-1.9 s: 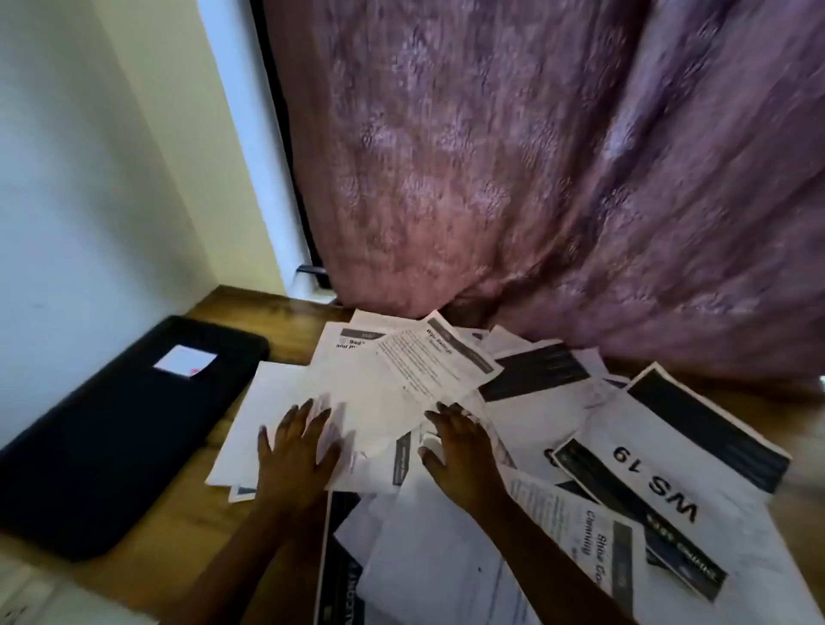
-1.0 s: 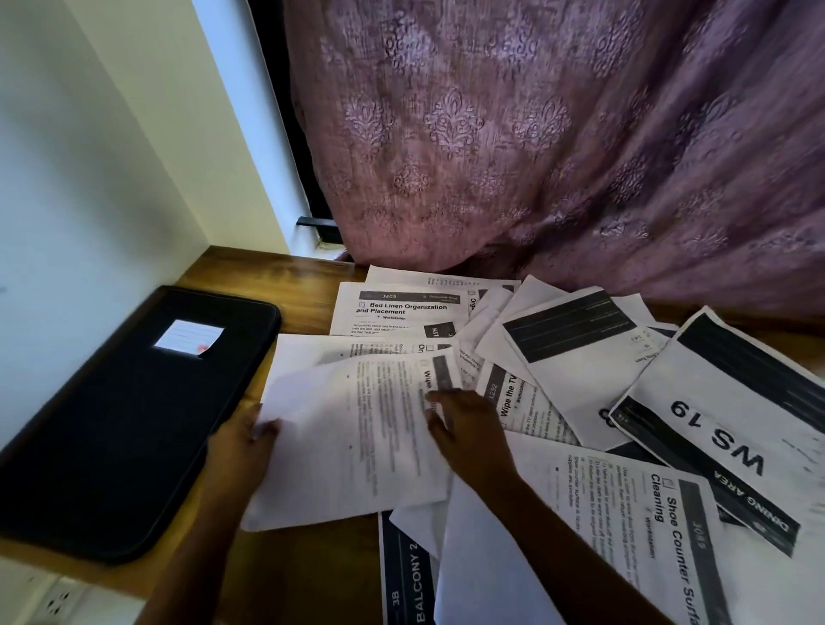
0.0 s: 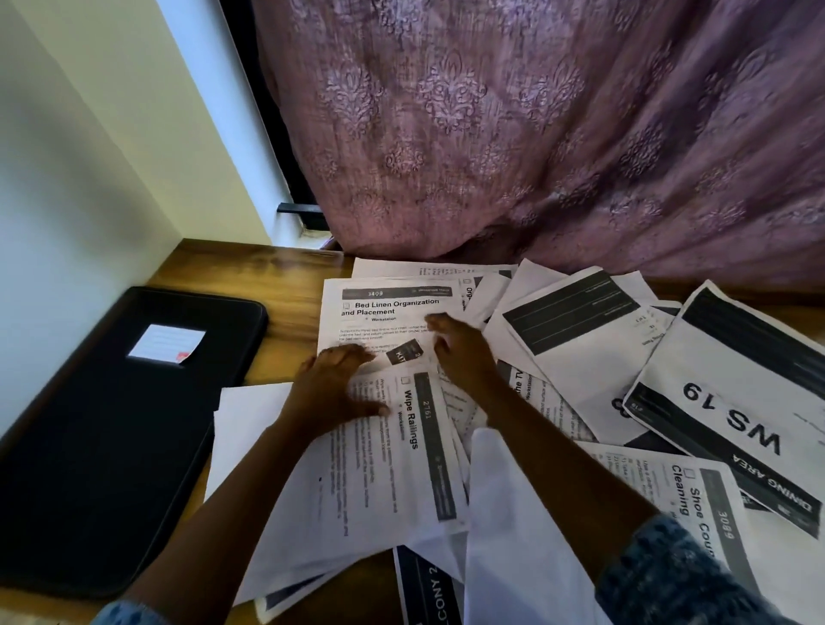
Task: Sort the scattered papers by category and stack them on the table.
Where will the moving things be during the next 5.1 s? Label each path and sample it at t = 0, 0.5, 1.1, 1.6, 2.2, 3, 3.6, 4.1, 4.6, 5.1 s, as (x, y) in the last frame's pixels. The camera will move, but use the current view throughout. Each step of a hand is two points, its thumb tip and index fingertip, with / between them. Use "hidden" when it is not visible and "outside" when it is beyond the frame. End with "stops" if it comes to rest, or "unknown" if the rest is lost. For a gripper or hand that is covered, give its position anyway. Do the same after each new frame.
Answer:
stack of printed papers: (361, 470) (317, 460) (270, 383) (340, 412) (341, 394) (575, 533) (516, 438) (534, 469) (518, 475) (480, 456)
Replace Bottle Pump Head sheet: (470, 322) (457, 362) (420, 243) (344, 419) (343, 407) (592, 535) (542, 437) (501, 386) hidden hidden
Shoe Counter Surface Cleaning sheet: (651, 515) (651, 515) (651, 515) (651, 515) (669, 543) hidden hidden hidden hidden hidden
WS 19 Dining Area sheet: (741, 406) (741, 406) (741, 406) (741, 406) (741, 406) (741, 406) (739, 393) (524, 463) (499, 455) (453, 439)
WS 18 Living Room sheet: (586, 350) (586, 350) (586, 350) (586, 350) (586, 350) (586, 350) (586, 350) (586, 350) (586, 350) (602, 364)
left hand: (392, 406)/(372, 351) (314, 367)/(316, 357) (196, 360)/(189, 360) (274, 372)/(279, 382) (289, 397)/(280, 361) (585, 442)/(583, 404) (470, 397)/(469, 377) (460, 396)/(502, 402) (470, 429)/(467, 414) (404, 419)/(400, 406)
right hand: (434, 337)/(428, 313) (442, 348)/(441, 317) (511, 207)/(522, 203) (433, 381)/(445, 369) (493, 421)/(506, 379) (709, 446)/(717, 433) (723, 479)/(735, 445) (554, 339)/(530, 350) (555, 375)/(556, 343) (632, 363)/(681, 329)

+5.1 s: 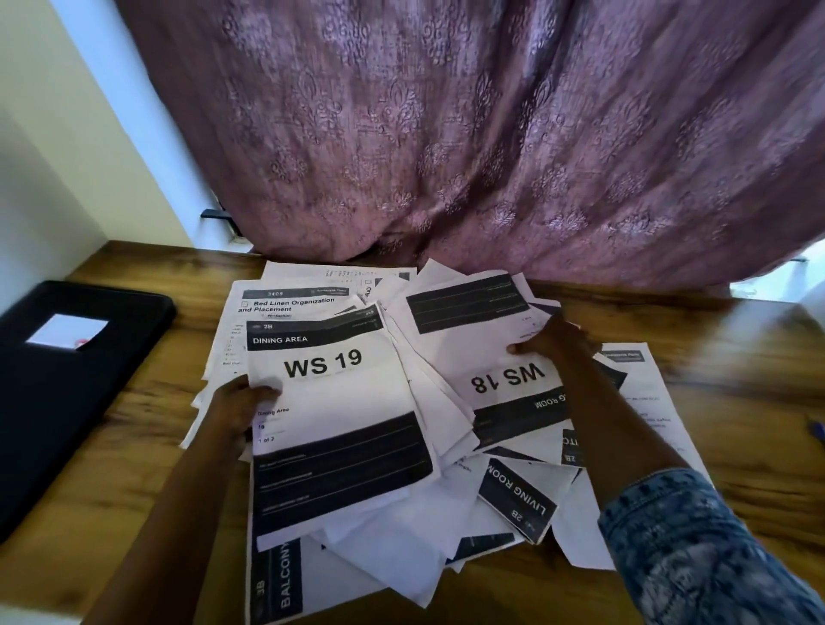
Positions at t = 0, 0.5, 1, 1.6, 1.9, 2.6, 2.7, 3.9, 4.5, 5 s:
stack of printed papers: (355, 432) (349, 421) (327, 423) (143, 445) (72, 481) (30, 497) (15, 501) (46, 371) (356, 417) (412, 399)
WS 19 Dining Area sheet: (335, 419) (338, 409) (294, 426) hidden hidden hidden hidden hidden hidden hidden
WS 18 Living Room sheet: (490, 354) (512, 283) (389, 376) (140, 436) (63, 466) (25, 488) (4, 493) outside (349, 306) (382, 302)
Bed Linen Organization sheet: (277, 313) (277, 313) (277, 313) (277, 313) (240, 344) (226, 347) (224, 347) (10, 387) (347, 409) (406, 377)
Bedside Table Cleaning sheet: hidden (500, 344) (500, 344) (500, 344) (500, 344) (500, 344) (500, 344) (500, 344) (500, 344) (515, 335)
left hand: (280, 394)/(279, 383) (287, 380)/(288, 378) (277, 377)/(275, 382) (88, 421)/(89, 410) outside outside outside outside/(0, 361) (312, 356)/(283, 314) (505, 363)/(493, 334)
right hand: (503, 349)/(551, 321) (516, 222)/(497, 214) (310, 375)/(327, 318) (335, 324)/(321, 314) (227, 409)/(251, 342) (230, 414)/(239, 366) (234, 395)/(238, 364) (142, 380)/(155, 351) (428, 398)/(444, 391) (563, 333)/(584, 303)

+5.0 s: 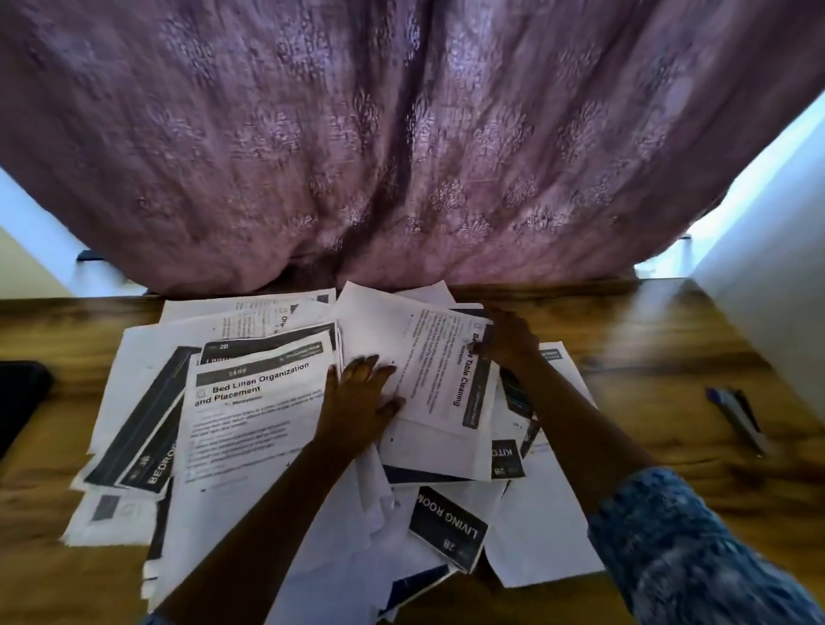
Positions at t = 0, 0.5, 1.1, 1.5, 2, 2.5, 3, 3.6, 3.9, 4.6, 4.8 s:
stack of printed papers: (264, 464) (264, 464) (264, 464) (264, 464) (264, 464) (264, 464) (264, 464) (264, 464) (272, 470) (291, 462) (291, 469)
Bedside Table Cleaning sheet: (419, 354) (445, 300) (214, 271) (291, 442) (283, 445) hidden hidden hidden hidden hidden hidden
Wipe the TV Stand Clean sheet: (436, 445) (436, 445) (423, 406) (430, 418) (394, 311) (266, 469) (276, 456) (276, 456) hidden hidden hidden
WS 12 Kitchen sheet: (505, 454) (505, 454) (505, 454) (505, 454) (505, 454) (436, 400) (436, 368) (275, 394) (252, 446) (281, 437) (287, 463)
Refill instruction sheet: hidden hidden hidden hidden hidden hidden (371, 542) (371, 542) (386, 465) (387, 423) (382, 394)
left hand: (403, 393)/(391, 360) (445, 275)/(433, 225) (173, 322)/(161, 331) (222, 434)/(221, 420) (255, 396)/(225, 375) (208, 492)/(166, 448) (295, 463)/(264, 414) (243, 428)/(232, 413) (189, 489)/(174, 458) (220, 432)/(208, 413) (226, 450)/(219, 408)
right hand: (466, 346)/(484, 310) (490, 235)/(481, 230) (430, 380)/(439, 331) (408, 381)/(428, 326) (453, 313)/(451, 300) (417, 346)/(428, 311) (450, 290)/(447, 274) (323, 471)/(325, 468) (426, 391)/(441, 383) (378, 384)/(411, 359) (369, 363)/(392, 336)

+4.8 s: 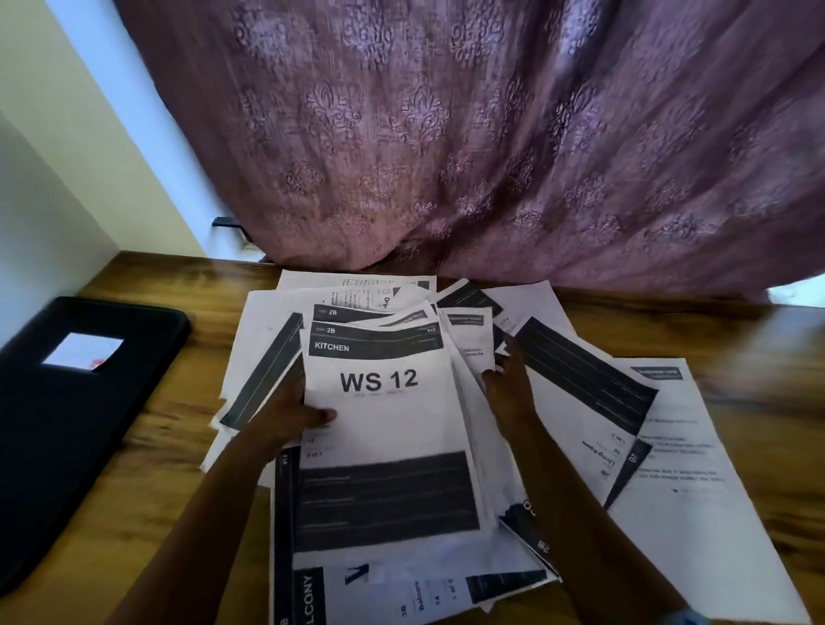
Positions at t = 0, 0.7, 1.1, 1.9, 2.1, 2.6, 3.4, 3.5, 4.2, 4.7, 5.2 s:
stack of printed papers: (393, 445) (403, 381) (404, 261) (721, 399) (723, 426) (744, 452) (747, 442) stops
WS 12 Kitchen sheet: (384, 438) (404, 394) (404, 289) (722, 399) (724, 426) (747, 453) (752, 442) stops
WS 16 Living Room sheet: (567, 425) (567, 425) (567, 425) (567, 425) (567, 425) (567, 425) (533, 430) (544, 432) (597, 368) (460, 414) (324, 472)
WS 15 Balcony sheet: hidden hidden hidden (504, 394) (504, 394) (504, 394) (504, 394) (504, 394) (459, 429) (311, 488) (185, 440)
left hand: (335, 416)/(329, 376) (341, 362)/(319, 333) (354, 317)/(333, 286) (708, 412)/(692, 376) (723, 431)/(708, 403) (784, 464)/(729, 413) (491, 452)/(436, 392) (487, 444)/(436, 383) (351, 377)/(341, 374) (462, 563)/(475, 564) (241, 488)/(229, 469)
right hand: (473, 356)/(497, 332) (451, 359)/(457, 324) (458, 295)/(477, 258) outside/(824, 395) outside outside (564, 353)/(575, 321) (572, 347)/(580, 323) (677, 346)/(692, 336) (510, 456)/(527, 429) (397, 499)/(422, 447)

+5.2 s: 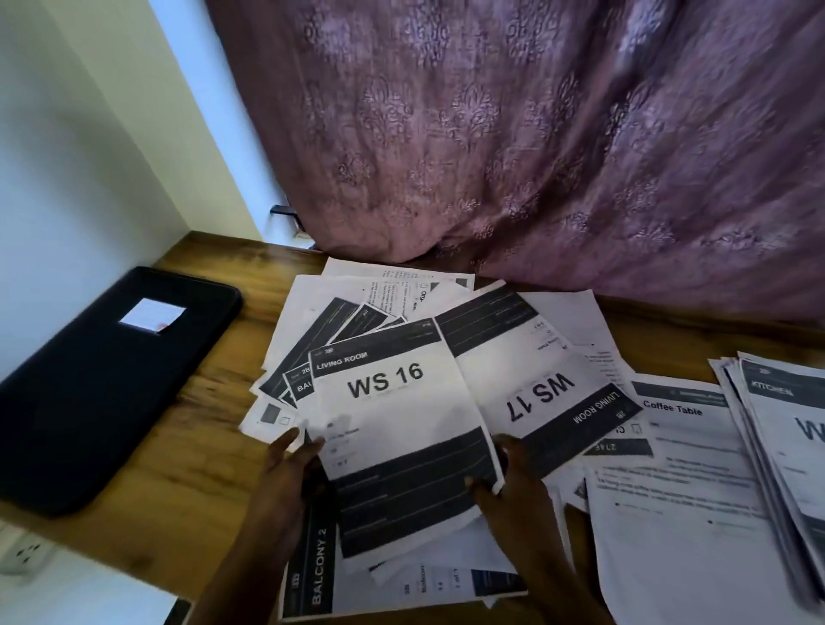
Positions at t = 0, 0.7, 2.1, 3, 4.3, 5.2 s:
WS 16 Living Room sheet: (400, 438) (205, 415) (254, 446) (324, 420) (348, 432) (303, 477)
WS 15 Balcony sheet: (303, 387) (227, 513) (216, 411) (309, 552) (347, 558) (339, 564)
WS 17 Living Room sheet: (535, 380) (507, 376) (363, 425) (597, 393) (583, 389) (386, 386)
Close Mirror Cabinet sheet: (593, 361) (593, 361) (593, 361) (514, 381) (524, 425) (301, 389)
left hand: (326, 442)/(314, 425) (166, 455)/(165, 445) (266, 445)/(268, 430) (274, 429)/(274, 419) (298, 441)/(296, 424) (291, 431)/(296, 427)
right hand: (459, 476)/(486, 432) (473, 415)/(497, 365) (408, 363)/(415, 373) (566, 343)/(545, 340) (540, 385)/(511, 385) (412, 351)/(401, 329)

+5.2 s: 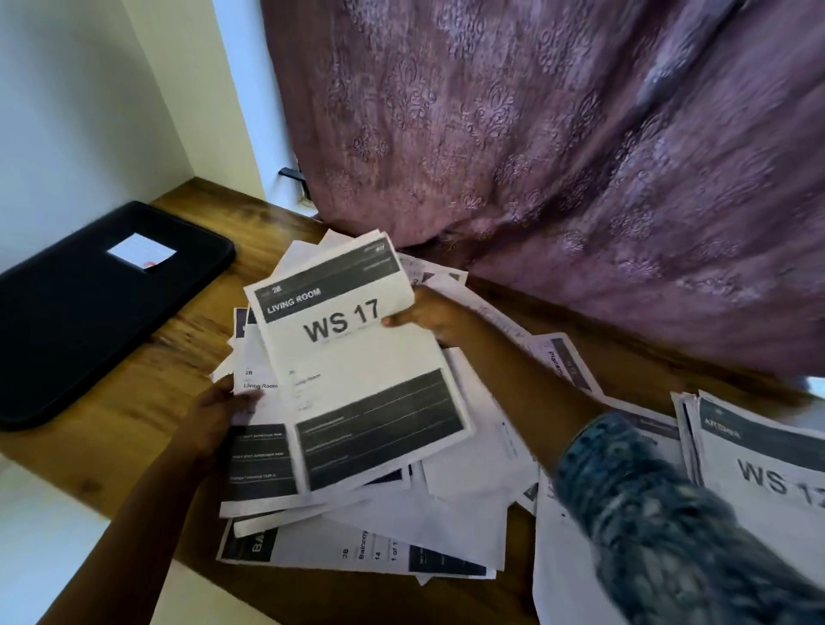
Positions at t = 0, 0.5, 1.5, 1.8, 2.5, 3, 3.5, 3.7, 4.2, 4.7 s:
WS 15 Balcony sheet: (284, 515) (254, 504) hidden hidden hidden hidden hidden hidden hidden hidden
WS 17 Living Room sheet: (361, 361) (272, 391) hidden hidden hidden hidden hidden hidden hidden hidden
Placemat Placement sheet: (554, 367) (514, 405) (361, 408) (391, 417) (429, 447) hidden hidden hidden hidden hidden
Wipe the Coffee Table Clean sheet: (606, 515) (606, 515) (606, 515) (639, 532) (606, 522) (388, 408) (142, 344) (146, 356) (194, 367) hidden
WS 14 Balcony 2 sheet: (355, 544) (355, 544) (355, 544) (355, 544) (355, 544) (355, 544) (341, 486) (341, 489) (372, 427) (262, 383)
Place Eggs into Egg Holder sheet: (470, 464) (470, 464) (470, 464) (470, 464) (470, 464) (470, 464) (470, 464) (470, 464) (476, 424) (495, 446)
left hand: (261, 387)/(266, 385) (228, 393)/(225, 376) (325, 402)/(323, 373) (351, 413)/(352, 377) (387, 430)/(387, 391) (368, 405)/(360, 373) (107, 378)/(102, 353) (112, 385)/(104, 362) (160, 388)/(149, 360) (185, 377)/(210, 386)
right hand: (393, 333)/(386, 309) (404, 396)/(462, 353) (506, 431)/(555, 408) (553, 455)/(555, 460) (542, 431)/(557, 432) (429, 356)/(421, 356) (261, 566)/(277, 457) (250, 557)/(289, 495) (361, 320)/(364, 341) (242, 389)/(257, 361)

